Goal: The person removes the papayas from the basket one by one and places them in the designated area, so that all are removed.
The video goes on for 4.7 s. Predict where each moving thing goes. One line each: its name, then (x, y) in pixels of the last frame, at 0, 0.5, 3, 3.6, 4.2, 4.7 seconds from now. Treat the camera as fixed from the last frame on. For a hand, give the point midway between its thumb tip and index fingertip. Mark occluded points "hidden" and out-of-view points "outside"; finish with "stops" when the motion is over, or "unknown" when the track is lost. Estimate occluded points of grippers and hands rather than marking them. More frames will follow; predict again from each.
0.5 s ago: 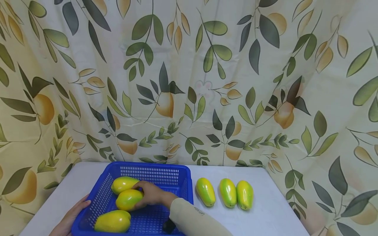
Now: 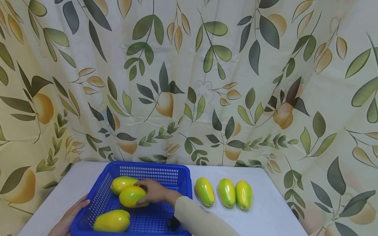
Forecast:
yellow-green papaya: (133, 197) (137, 193) (170, 187) (178, 188) (187, 186) (201, 184)
right hand: (141, 194) (145, 192) (178, 182) (187, 185) (195, 183) (209, 180)

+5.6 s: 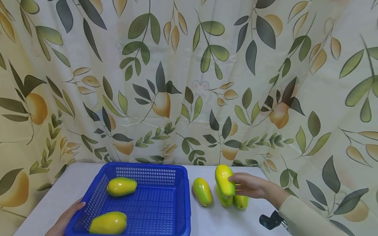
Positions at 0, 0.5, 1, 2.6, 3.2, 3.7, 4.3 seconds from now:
yellow-green papaya: (225, 181) (239, 181) (250, 182) (260, 198) (259, 203) (259, 206) (258, 207)
right hand: (233, 178) (247, 179) (259, 179) (270, 195) (269, 201) stops

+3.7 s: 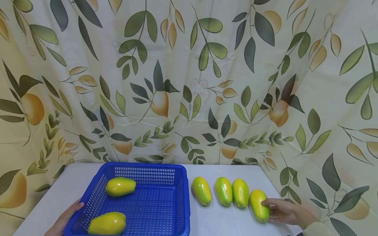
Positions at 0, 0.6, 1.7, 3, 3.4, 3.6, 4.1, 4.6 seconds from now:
right hand: (270, 203) (268, 202) (267, 181) (141, 192) (126, 203) (122, 208) (118, 212) (116, 216)

